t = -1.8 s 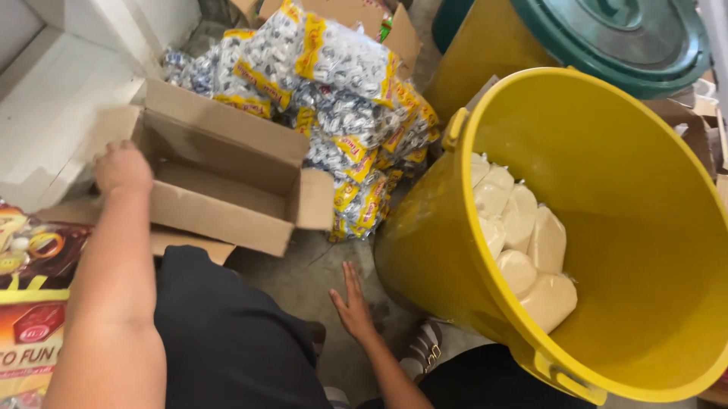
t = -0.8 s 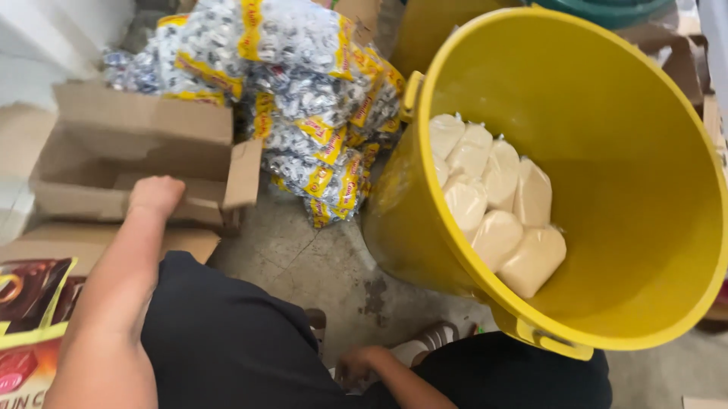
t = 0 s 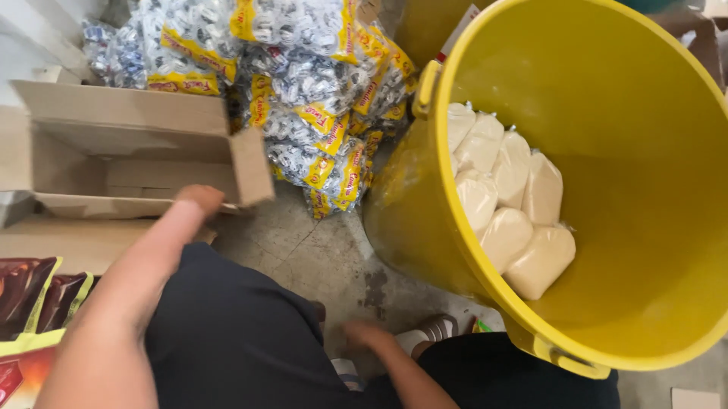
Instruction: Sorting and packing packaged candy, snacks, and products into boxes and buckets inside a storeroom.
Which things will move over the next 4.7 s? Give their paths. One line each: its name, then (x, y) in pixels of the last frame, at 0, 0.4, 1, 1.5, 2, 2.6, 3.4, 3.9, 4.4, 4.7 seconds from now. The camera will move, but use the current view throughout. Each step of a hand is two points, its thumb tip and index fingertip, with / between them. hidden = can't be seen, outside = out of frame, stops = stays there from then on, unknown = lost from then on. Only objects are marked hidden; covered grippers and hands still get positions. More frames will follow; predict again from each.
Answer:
small open cardboard box: (134, 153) (185, 184) (196, 174) stops
yellow-edged candy bag: (293, 20) (293, 20) (295, 9) (267, 20) (234, 200) (262, 216) (218, 165) (218, 165) hidden hidden
yellow-edged candy bag: hidden hidden hidden hidden (320, 60) (320, 60) (322, 56) (242, 57) (257, 183) (269, 218)
left hand: (205, 220)/(214, 209) (253, 229)/(254, 230) (270, 110)/(254, 92) (239, 40)/(233, 37) (209, 223)/(204, 206) (261, 260)/(249, 237) (281, 180)/(281, 167) (256, 87)/(235, 51) (221, 190)/(223, 178) (244, 221)/(238, 214)
right hand: (349, 349)/(344, 334) (326, 207)/(327, 188) (352, 18)/(349, 33) (305, 44)/(318, 28) (279, 224)/(290, 205) (319, 244)/(317, 226) (335, 85)/(357, 84) (313, 87)/(338, 62) (301, 203)/(314, 183) (297, 229)/(315, 201)

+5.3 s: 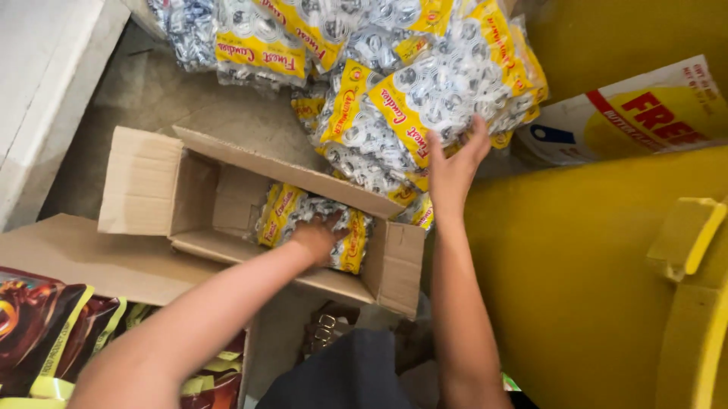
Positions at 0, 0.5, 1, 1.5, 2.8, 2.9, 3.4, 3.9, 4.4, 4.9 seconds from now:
yellow-edged candy bag: (449, 85) (464, 90) (315, 213) (303, 227) (315, 235) (315, 235) (315, 235) hidden hidden hidden
yellow-edged candy bag: (362, 123) (362, 123) (362, 123) (362, 123) (384, 128) (393, 138) (336, 266) (316, 231) (321, 226) (302, 244)
yellow-edged candy bag: hidden hidden hidden (343, 168) (343, 168) (343, 168) (343, 168) (343, 168) (343, 168) (367, 148)
left hand: (327, 259)/(345, 229) (379, 160)/(414, 121) (305, 210)/(380, 194) (268, 217)/(262, 186) (355, 251)/(351, 231) (354, 210)/(337, 193) (293, 243)/(297, 221) (285, 208)/(271, 186) (282, 239)/(306, 198) (318, 214)/(323, 188)
right hand: (434, 137)/(476, 115) (461, 119)/(471, 103) (394, 263)/(380, 244) (355, 245)/(346, 216) (422, 138)/(436, 128) (424, 155)/(452, 145) (397, 289)/(420, 262) (359, 253)/(381, 222) (362, 256)/(355, 221) (405, 178)/(440, 161)

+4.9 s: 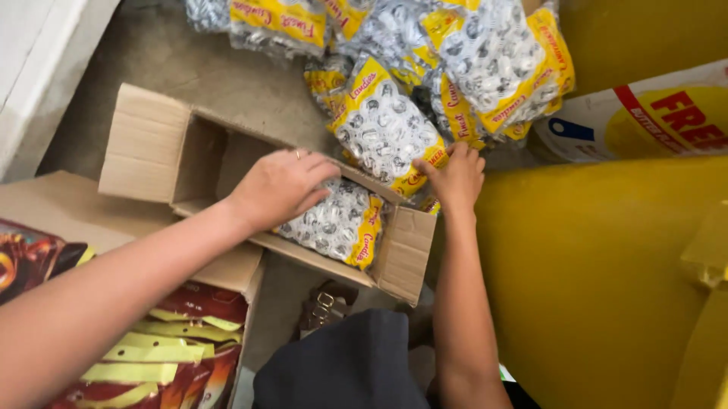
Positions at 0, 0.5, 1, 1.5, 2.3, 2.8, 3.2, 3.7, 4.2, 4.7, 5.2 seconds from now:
yellow-edged candy bag: (387, 127) (376, 123) (241, 232) (177, 170) (217, 177) (215, 174) (217, 173) (211, 162) stops
yellow-edged candy bag: hidden hidden (393, 157) (393, 157) (407, 152) (403, 149) (407, 149) (480, 119) (316, 212) (317, 205) (298, 202)
left hand: (326, 194)/(334, 167) (323, 167)/(324, 123) (275, 203)/(295, 151) (158, 187)/(139, 171) (185, 180)/(178, 174) (195, 175)/(174, 167) (200, 173)/(178, 163) (312, 182)/(300, 120) (260, 232)/(259, 226) (280, 234)/(309, 174) (326, 260)/(354, 214)
right hand: (416, 165)/(453, 150) (433, 149)/(442, 132) (423, 222)/(436, 210) (275, 184)/(277, 146) (432, 179)/(458, 174) (430, 177)/(458, 178) (438, 171)/(452, 181) (551, 180)/(556, 218) (390, 216)/(398, 223) (323, 237)/(337, 198) (430, 187)/(447, 167)

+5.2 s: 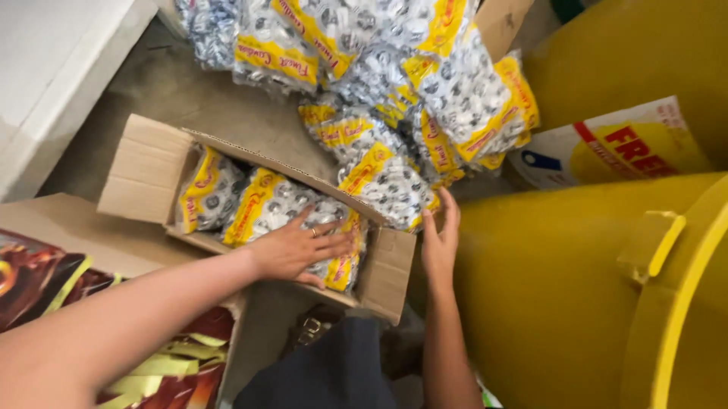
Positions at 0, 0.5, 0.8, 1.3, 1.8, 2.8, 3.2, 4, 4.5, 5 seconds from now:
yellow-edged candy bag: (296, 225) (298, 227) (312, 233) hidden hidden hidden hidden hidden hidden hidden
yellow-edged candy bag: (389, 185) (390, 186) (413, 193) (316, 228) (313, 220) (330, 226) (324, 231) hidden hidden hidden
yellow-edged candy bag: hidden hidden hidden (413, 201) (413, 201) (412, 200) (480, 160) (306, 199) (313, 199) (319, 214)
left hand: (321, 282)/(349, 238) (329, 277)/(356, 245) (336, 222)/(332, 195) (258, 238)/(263, 214) (273, 237)/(293, 169) (317, 226)/(342, 174) (366, 202)/(351, 110) (289, 175)/(282, 164) (312, 228)/(300, 173) (318, 254)/(340, 213)
right hand: (422, 214)/(437, 195) (410, 201)/(417, 200) (422, 197)/(446, 196) (369, 233)/(386, 223) (324, 245)/(346, 209) (425, 195)/(430, 193) (525, 207)/(537, 202) (333, 226)/(351, 197) (329, 232)/(343, 210) (403, 170)/(411, 163)

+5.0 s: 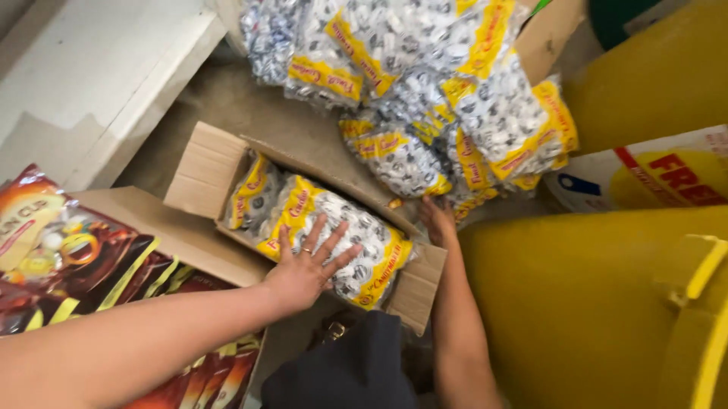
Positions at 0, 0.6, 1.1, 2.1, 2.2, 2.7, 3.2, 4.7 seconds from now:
yellow-edged candy bag: (336, 241) (325, 229) (298, 257) hidden hidden hidden hidden hidden
yellow-edged candy bag: (400, 161) (409, 179) (366, 201) (331, 221) (327, 219) (321, 221) (325, 235) hidden
yellow-edged candy bag: (500, 117) (500, 117) (500, 117) (500, 117) (500, 117) (500, 117) (496, 113) (320, 215)
left hand: (332, 282)/(357, 242) (327, 271)/(349, 221) (299, 192)/(300, 157) (310, 229)/(312, 179) (311, 242)/(320, 192) (336, 246)/(346, 201) (336, 256)/(349, 212) (280, 144)/(264, 124)
right hand: (427, 198)/(436, 191) (433, 184)/(448, 189) (445, 233)/(465, 230) (330, 247)/(350, 209) (324, 250)/(344, 212) (334, 253)/(350, 214) (511, 149)/(517, 155) (416, 254)/(429, 228)

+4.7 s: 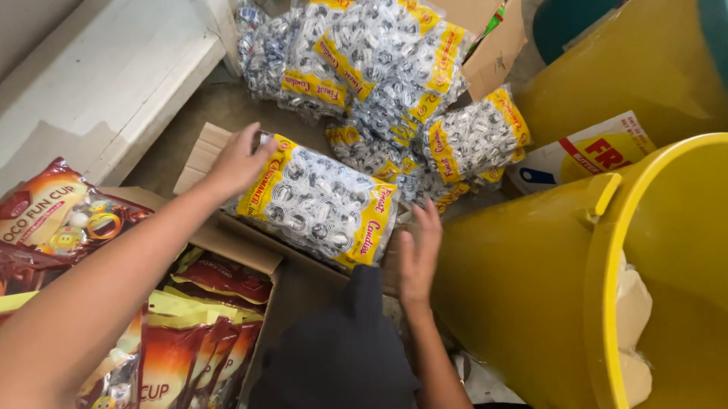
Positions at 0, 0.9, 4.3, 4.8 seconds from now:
small open cardboard box: (296, 216) (272, 215) (198, 194) (198, 194)
yellow-edged candy bag: (316, 202) (288, 199) (158, 155) (158, 155)
left hand: (276, 146)/(260, 130) (338, 210)/(334, 163) (607, 268)/(596, 190) (625, 257)/(589, 164)
right hand: (403, 232)/(413, 209) (376, 254)/(355, 250) unknown

